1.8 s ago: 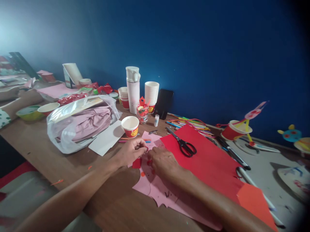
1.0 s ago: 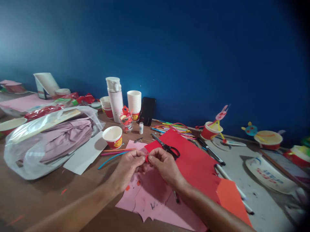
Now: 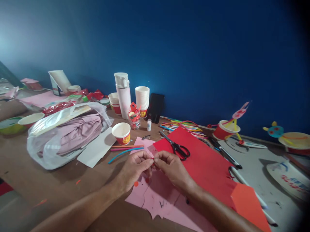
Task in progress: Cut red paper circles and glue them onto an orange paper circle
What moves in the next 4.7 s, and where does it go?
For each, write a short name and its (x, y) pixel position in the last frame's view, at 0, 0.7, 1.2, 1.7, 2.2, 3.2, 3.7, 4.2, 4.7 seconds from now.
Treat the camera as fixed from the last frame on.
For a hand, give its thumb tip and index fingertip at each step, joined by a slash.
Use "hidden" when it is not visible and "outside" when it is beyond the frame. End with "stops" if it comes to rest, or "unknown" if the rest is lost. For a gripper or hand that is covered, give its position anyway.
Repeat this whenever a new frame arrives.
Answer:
black-handled scissors: (175, 147) (175, 147) (183, 147) (165, 159) (161, 172) (181, 154) (167, 153) (164, 166) (162, 167)
small red paper circle: (151, 156) (147, 154) (147, 156) (153, 161) hidden hidden (149, 157) (150, 166) (150, 166)
left hand: (154, 159)/(151, 163) (147, 152)/(143, 155) (148, 154)/(143, 156) (152, 159)/(149, 162) (139, 175)/(142, 179) (158, 156)/(163, 158) (150, 155)/(153, 158) (148, 163)/(153, 167) (143, 178)/(149, 178)
right hand: (154, 158)/(155, 164) (173, 148)/(174, 145) (172, 147)/(173, 149) (156, 159)/(156, 164) (163, 178)/(163, 182) (177, 158)/(174, 162) (166, 155)/(166, 157) (161, 170)/(163, 173) (162, 169)/(165, 174)

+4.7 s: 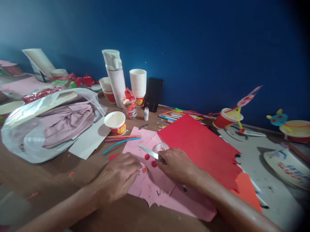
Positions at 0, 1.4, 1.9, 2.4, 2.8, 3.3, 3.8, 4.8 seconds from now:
black-handled scissors: (159, 158) (178, 137) stops
clear tape roll: (161, 149) (163, 151) (152, 141) (149, 140) stops
black and clear pen: (182, 181) (182, 181) (182, 181) (182, 181) (182, 181) (180, 174) (179, 168) (165, 151)
left hand: (139, 170)/(146, 169) (152, 185)/(160, 171) (153, 183)/(156, 171) (155, 192)/(158, 174) (158, 195)/(155, 169) (159, 202)/(158, 173) (159, 197)/(159, 173) (147, 161)/(150, 156)
right hand: (159, 159)/(162, 164) (161, 161)/(157, 142) (153, 147)/(151, 135) (168, 144)/(165, 143) (172, 147)/(177, 154) (176, 157)/(181, 163) (182, 165)/(185, 172) (168, 153)/(165, 154)

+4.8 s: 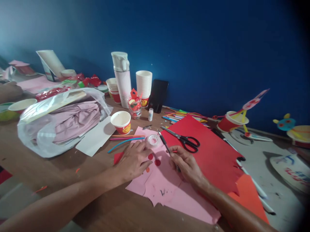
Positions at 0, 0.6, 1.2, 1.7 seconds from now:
black and clear pen: (169, 151) (177, 141) (180, 151) (166, 158)
left hand: (152, 160)/(154, 156) (154, 164)/(154, 161) (166, 217)/(169, 195) (162, 197)/(162, 182)
right hand: (172, 153)/(169, 155) (178, 149)/(171, 144) (177, 156)/(173, 151) (165, 170)/(156, 165)

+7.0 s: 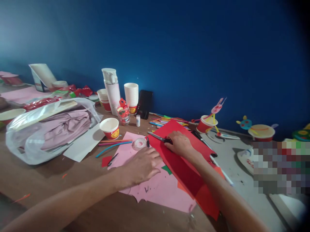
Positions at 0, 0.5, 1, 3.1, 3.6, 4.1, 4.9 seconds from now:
black-handled scissors: (165, 140) (190, 118) (190, 118) (203, 156) (226, 134) (187, 131) (165, 144)
large red paper sheet: (184, 158) (184, 155) (188, 159) hidden (158, 117) (189, 158) (177, 151)
white marker with black cap: hidden hidden hidden (231, 177) (222, 151) (176, 152) (129, 140)
left hand: (162, 173)/(161, 167) (161, 130)/(156, 130) (167, 129)/(166, 127) unknown
right hand: (167, 142)/(168, 140) (185, 121)/(185, 121) (186, 119)/(187, 121) (205, 161)/(206, 161) (218, 137)/(220, 140) (178, 133)/(182, 141) (165, 143)/(166, 145)

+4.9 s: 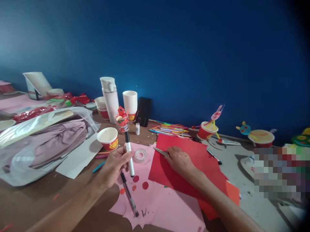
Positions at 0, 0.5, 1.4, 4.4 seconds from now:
black-handled scissors: (167, 155) (176, 161) stops
white marker with black cap: (129, 155) (136, 165) (183, 142) (173, 187)
left hand: (136, 153)/(133, 157) (145, 169)/(142, 168) (147, 195)/(148, 205) (140, 210)/(146, 206)
right hand: (167, 154)/(167, 156) (144, 176)/(142, 181) (181, 135)/(175, 136) (153, 182)/(153, 181)

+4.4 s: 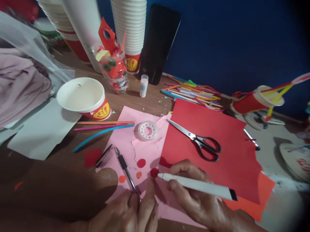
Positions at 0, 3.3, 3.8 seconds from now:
white marker with black cap: (198, 186) (201, 199) (196, 182)
left hand: (146, 204)/(153, 199) (151, 198)/(160, 188) unknown
right hand: (169, 180)/(168, 177) (171, 183)/(175, 189) (177, 183)/(170, 174)

